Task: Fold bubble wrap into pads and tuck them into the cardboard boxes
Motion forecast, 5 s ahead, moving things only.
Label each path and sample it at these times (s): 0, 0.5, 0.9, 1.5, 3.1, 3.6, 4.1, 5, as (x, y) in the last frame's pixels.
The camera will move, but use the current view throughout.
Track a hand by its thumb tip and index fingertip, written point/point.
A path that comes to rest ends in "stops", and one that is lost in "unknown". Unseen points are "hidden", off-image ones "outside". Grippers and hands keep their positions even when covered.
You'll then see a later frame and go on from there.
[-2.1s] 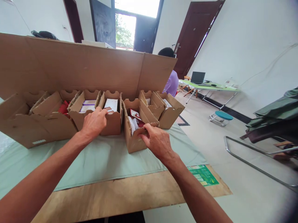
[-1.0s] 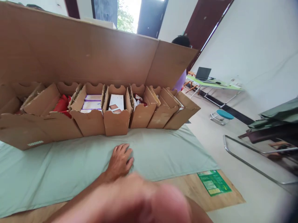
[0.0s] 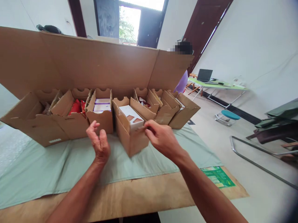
cardboard box with white carton: (130, 126) (163, 149) (154, 146) (180, 152) (169, 130) stops
long bubble wrap sheet: hidden hidden hidden hidden outside outside (44, 205) (152, 175)
left hand: (102, 131)/(96, 122) (122, 141)/(125, 134) (128, 157)/(128, 147) (155, 172)/(147, 149) outside outside (36, 196)/(44, 192) (110, 170)/(110, 162)
right hand: (147, 129)/(143, 129) (212, 179)/(210, 160) (180, 172)/(182, 153) (190, 172)/(190, 160) unknown

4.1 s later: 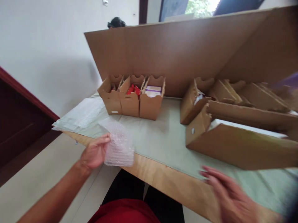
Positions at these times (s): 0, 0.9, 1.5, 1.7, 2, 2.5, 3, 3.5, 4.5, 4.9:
cardboard box with white carton: (242, 138) (242, 138) (242, 138) (242, 141) (291, 160) (290, 151) stops
long bubble wrap sheet: (117, 144) (204, 172) (233, 182) (233, 182) (233, 182) (252, 190) outside (296, 197) (169, 159) (183, 160)
left hand: (111, 139)/(113, 139) (151, 150)/(152, 143) (170, 153)/(166, 136) (206, 160)/(198, 135) (231, 170)/(225, 142) (173, 162)/(176, 156) (173, 162)/(172, 161) (145, 148)/(143, 143) (145, 160)/(147, 146) (127, 156)/(133, 148)
right hand: (209, 175)/(201, 170) (244, 196)/(232, 177) (271, 186)/(271, 177) (258, 174)/(258, 166) (295, 188)/outside (242, 193)/(233, 185) (265, 206)/(271, 214) outside (179, 161)/(180, 149) (216, 182)/(210, 171)

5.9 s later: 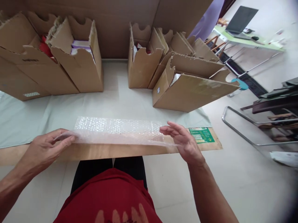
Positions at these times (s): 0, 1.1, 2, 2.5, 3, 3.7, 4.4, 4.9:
long bubble wrap sheet: (122, 133) (122, 136) (126, 132) (120, 116) (122, 116) (120, 119) (119, 118) (116, 135)
left hand: (73, 137)/(73, 139) (81, 115)/(83, 110) (110, 155)/(124, 140) (112, 132)/(114, 122) (117, 142)/(120, 133) (111, 130)/(112, 122) (112, 120)/(111, 113) (109, 134)/(105, 123)
right hand: (184, 144)/(166, 124) (160, 144)/(156, 139) (140, 156)/(134, 151) (130, 135)/(131, 123) (128, 139)/(122, 134) (129, 133)/(126, 126) (126, 132)/(123, 124) (126, 138)/(121, 134)

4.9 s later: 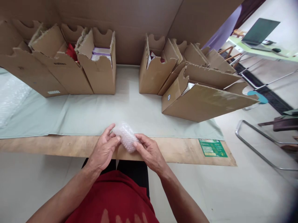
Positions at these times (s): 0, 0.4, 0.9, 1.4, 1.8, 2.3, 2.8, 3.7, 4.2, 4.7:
cardboard box with white carton: (205, 95) (205, 95) (205, 95) (205, 95) (205, 95) (205, 95) (211, 101) (149, 106) (122, 90) (123, 88)
long bubble wrap sheet: (125, 137) (149, 150) outside (206, 82) (189, 85) (192, 86) (183, 87) (123, 119) (122, 102) (123, 99)
left hand: (119, 135)/(115, 124) (142, 149)/(142, 126) (195, 94)/(205, 85) (193, 96)/(194, 99) (191, 95)/(193, 97) (175, 102)/(178, 83) unknown
right hand: (135, 141)/(130, 137) (151, 153)/(150, 134) outside (221, 78)/(223, 68) (192, 85)/(190, 81) (273, 84)/(265, 82) (232, 116)/(236, 108) (170, 115)/(177, 103) (143, 99)/(141, 91) (139, 112)/(137, 96)

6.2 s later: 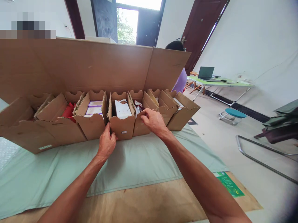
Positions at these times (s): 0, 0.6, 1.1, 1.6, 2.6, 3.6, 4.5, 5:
cardboard box with red and white packets: (142, 113) (142, 112) (137, 98) stops
cardboard box with white carton: (121, 116) (120, 114) (117, 110) stops
cardboard box with purple and white packs: (92, 115) (92, 115) (92, 115) (92, 115) (115, 169) (149, 134) (145, 132) (145, 132)
left hand: (113, 133)/(111, 123) (117, 130)/(111, 121) (119, 144)/(111, 131) (97, 178)/(103, 170) (69, 181)/(60, 168) unknown
right hand: (143, 116)/(141, 116) (144, 131)/(143, 126) (156, 139)/(153, 139) (107, 215)/(102, 203) (155, 170)/(152, 173) (159, 154)/(161, 146) unknown

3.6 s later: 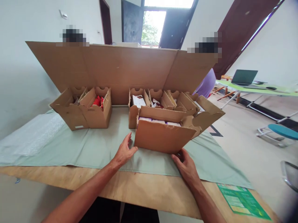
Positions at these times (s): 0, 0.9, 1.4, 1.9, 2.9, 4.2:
short bubble wrap sheet: hidden (18, 134) (9, 134) (44, 166) (152, 181) (156, 182)

